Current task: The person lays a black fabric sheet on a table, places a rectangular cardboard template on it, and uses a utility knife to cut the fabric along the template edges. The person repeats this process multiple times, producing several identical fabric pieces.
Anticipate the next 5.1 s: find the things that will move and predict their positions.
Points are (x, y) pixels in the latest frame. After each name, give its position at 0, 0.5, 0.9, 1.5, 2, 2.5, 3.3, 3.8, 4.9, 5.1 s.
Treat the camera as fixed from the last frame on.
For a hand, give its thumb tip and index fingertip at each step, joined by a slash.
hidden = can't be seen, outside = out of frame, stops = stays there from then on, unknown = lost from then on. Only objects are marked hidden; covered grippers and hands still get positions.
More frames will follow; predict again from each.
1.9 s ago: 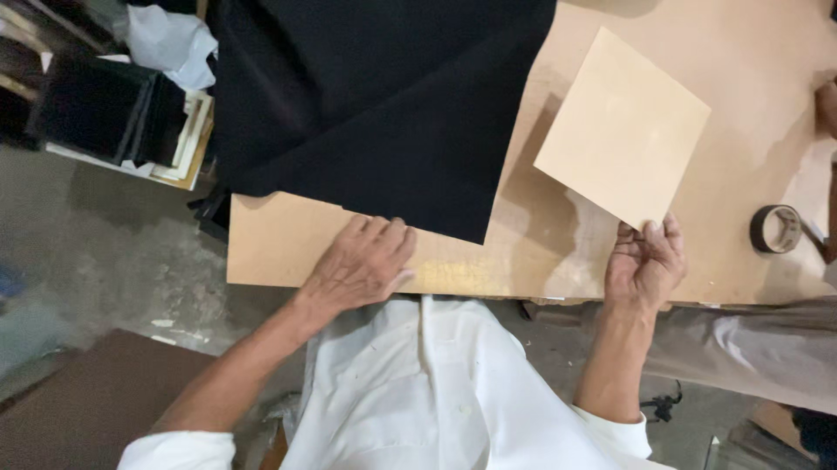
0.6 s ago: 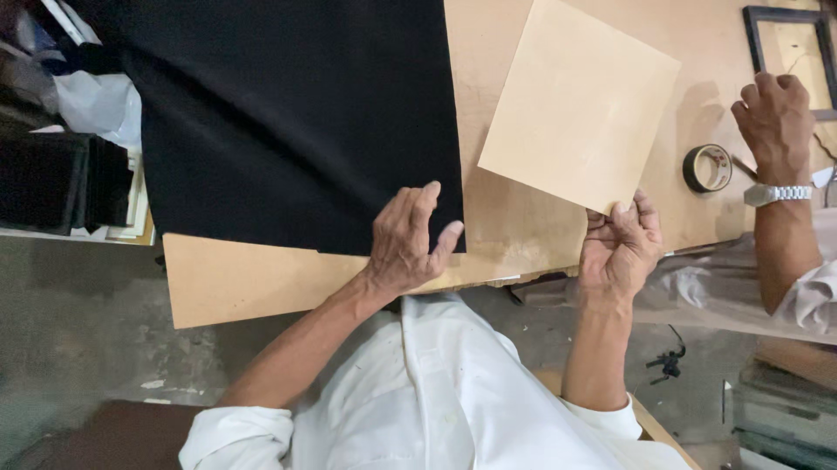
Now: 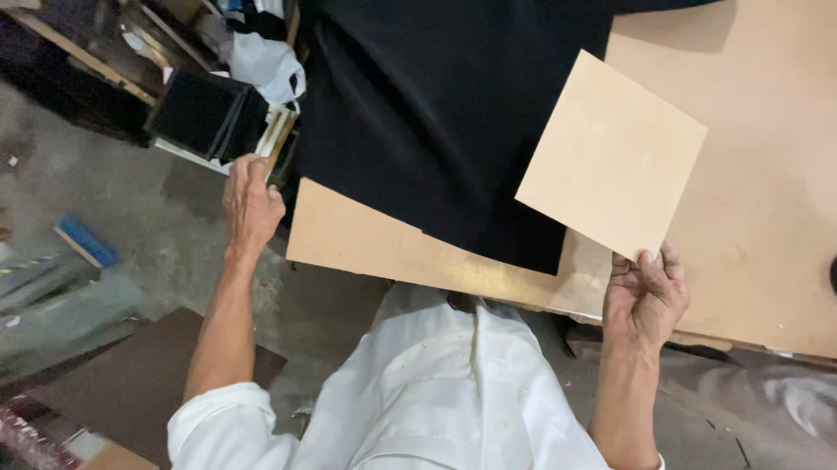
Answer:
black fabric sheet: (432, 104) (439, 78) (422, 69) (429, 108) (419, 105) stops
tan cardboard template: (611, 157) (552, 23) (563, 16) (556, 35) (540, 133) (495, 182) (486, 208) (484, 209) (491, 212) (491, 212)
left hand: (280, 184)/(273, 155) (336, 191)/(310, 147) (262, 176)/(263, 167) (278, 240)/(278, 243) (361, 203)/(356, 185) (437, 215)/(428, 204) (424, 243)/(425, 233) (422, 242)/(424, 232) (513, 255)/(527, 191) (511, 268)/(527, 187)
right hand: (648, 254)/(662, 237) (583, 100)/(587, 80) (584, 109)/(596, 90) (583, 113)/(591, 92) (581, 222)/(598, 201) (541, 247)/(562, 227) (552, 270)/(556, 254) (547, 269)/(552, 257) (623, 215)/(634, 204) (615, 212)/(623, 209)

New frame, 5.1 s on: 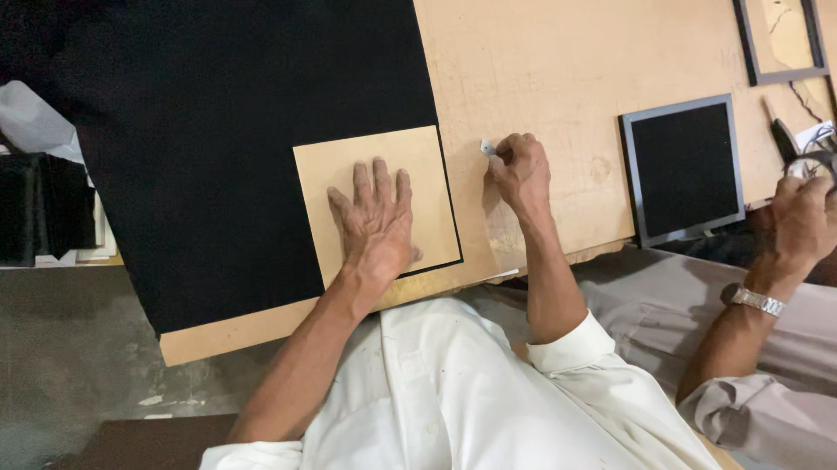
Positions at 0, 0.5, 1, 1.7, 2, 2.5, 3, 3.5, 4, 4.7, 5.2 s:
small utility knife blade: (488, 148) (435, 115) (277, 137) (274, 146) (275, 147) (275, 145) (275, 148) (318, 140) (438, 129) (423, 215) (262, 180)
left hand: (419, 260)/(401, 171) (406, 261)/(391, 164) (400, 232)/(387, 160) (402, 223)/(388, 164) (401, 221)/(387, 162) (401, 229)/(387, 165) (400, 215)/(386, 159) (400, 217)/(390, 162) (395, 239)/(390, 161) (376, 198)/(386, 175) (398, 201)/(408, 172)
right hand: (496, 159)/(503, 153) (446, 129)/(445, 118) (301, 133)/(292, 128) (303, 143)/(293, 138) (309, 143)/(297, 138) (308, 144)/(297, 137) (307, 142)/(296, 140) (345, 136)/(342, 135) (463, 124)/(449, 124) (442, 216)/(441, 214) (308, 205)/(309, 195)

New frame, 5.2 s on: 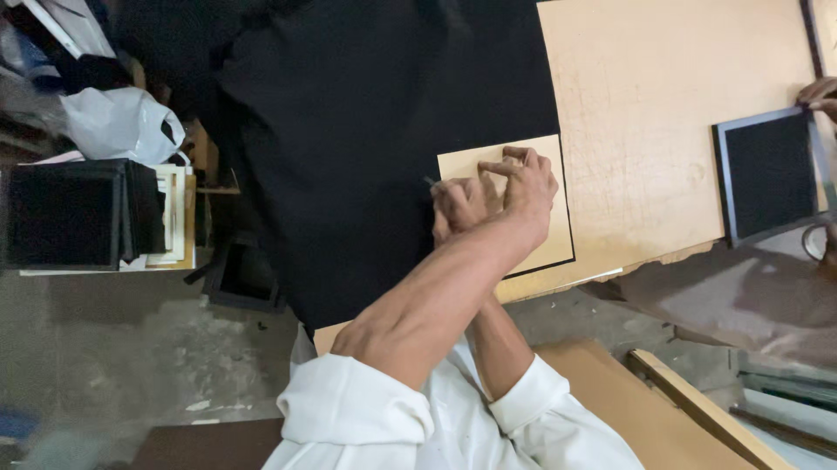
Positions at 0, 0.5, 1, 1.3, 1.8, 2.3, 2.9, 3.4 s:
black fabric sheet: (373, 104) (373, 104) (373, 104) (373, 104) (373, 104) (373, 104) (385, 103) (358, 80)
small utility knife blade: (432, 184) (448, 154) (446, 152) (445, 171) (497, 229) (551, 289) (521, 198) (515, 200)
left hand: (509, 203)/(516, 176) (526, 206)/(530, 181) (518, 208)/(529, 180) (505, 200)/(526, 177) (484, 182)/(520, 169) (484, 235)/(504, 180) (401, 166)/(384, 124) (464, 123)/(458, 82)
right hand: (438, 208)/(441, 199) (445, 165)/(447, 160) (442, 169)/(443, 169) (445, 184)/(447, 185) (451, 318)/(453, 302) (547, 303)/(553, 301) (523, 208)/(526, 204) (518, 212)/(520, 209)

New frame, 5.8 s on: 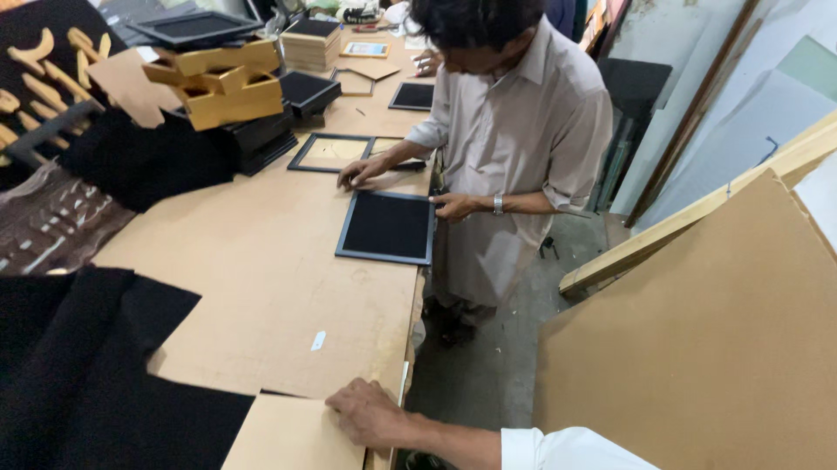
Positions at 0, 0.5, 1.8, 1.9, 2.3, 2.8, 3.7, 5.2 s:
black fabric sheet: (92, 379) (92, 379) (92, 379) (92, 379) (92, 379) (92, 379) outside outside
right hand: (343, 420)/(334, 403) (330, 438)/(342, 387) (201, 369)/(191, 353) (218, 390)/(210, 373) (272, 430)/(266, 415) (233, 356)/(239, 341) (202, 385)/(209, 379) outside

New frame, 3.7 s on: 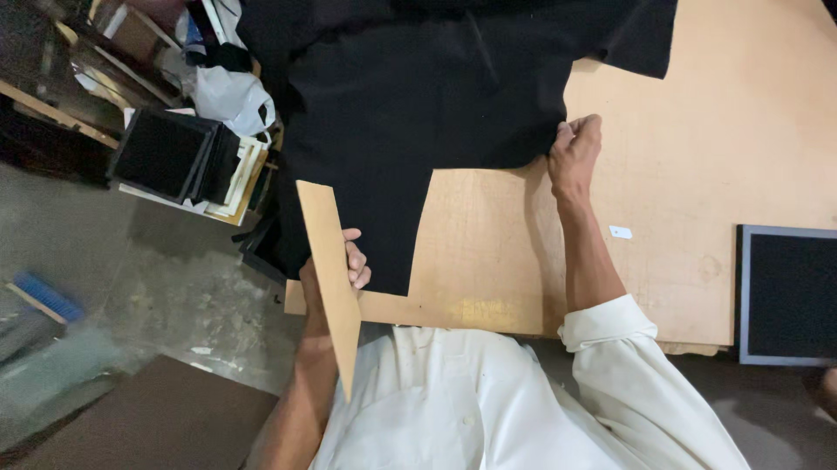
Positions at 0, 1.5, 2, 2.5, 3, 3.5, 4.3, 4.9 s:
black fabric sheet: (425, 98) (490, 14) (648, 35) (488, 32) (411, 126) (411, 130) (405, 123) (394, 137)
tan cardboard template: (331, 281) hidden hidden hidden (283, 361) (256, 364) (258, 379) (169, 369)
left hand: (342, 254)/(355, 231) (361, 208)/(401, 214) unknown
right hand: (568, 122)/(576, 127) (412, 245)/(403, 224) (509, 195)/(502, 170) (492, 221)/(491, 225) (483, 232)/(498, 223) (484, 254)/(493, 244) (597, 79)/(634, 63) (475, 269)/(479, 255)

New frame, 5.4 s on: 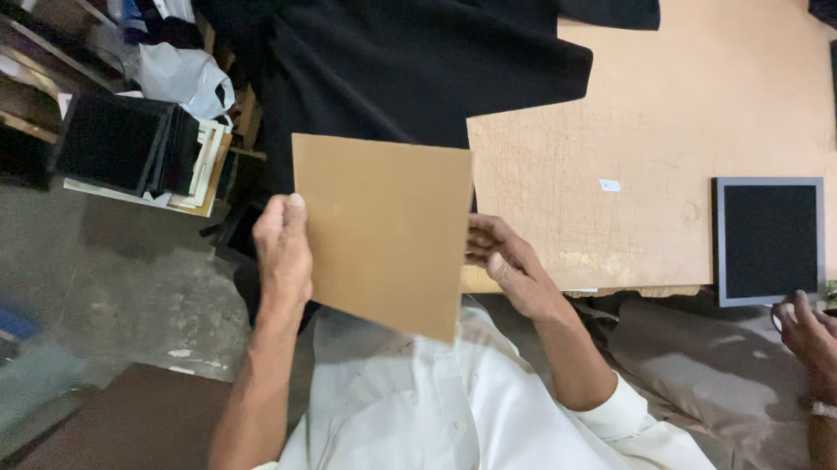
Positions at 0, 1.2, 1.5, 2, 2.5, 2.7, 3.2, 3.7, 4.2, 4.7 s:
black fabric sheet: (399, 78) (360, 129) (352, 132) (346, 130) (351, 148) (371, 140) (433, 89) stops
tan cardboard template: (382, 232) (455, 26) (449, 28) (436, 22) (454, 41) (524, 55) (529, 137) (389, 192) stops
left hand: (295, 198)/(310, 213) (280, 220)/(297, 231) (215, 290)/(195, 283) (279, 355)/(249, 350) (447, 264)/(447, 259) (440, 257)/(444, 258) (385, 221)/(381, 208) (329, 214)/(319, 191) (339, 215)/(331, 194) (337, 216)/(328, 195)
right hand: (481, 257)/(469, 222) (484, 38)/(478, 25) (484, 45)/(479, 35) (477, 43)/(470, 31) (505, 59)/(497, 48) (573, 82)/(573, 66) (575, 178)/(598, 154) (453, 241)/(463, 214) (488, 243)/(487, 227) (480, 252)/(480, 231)

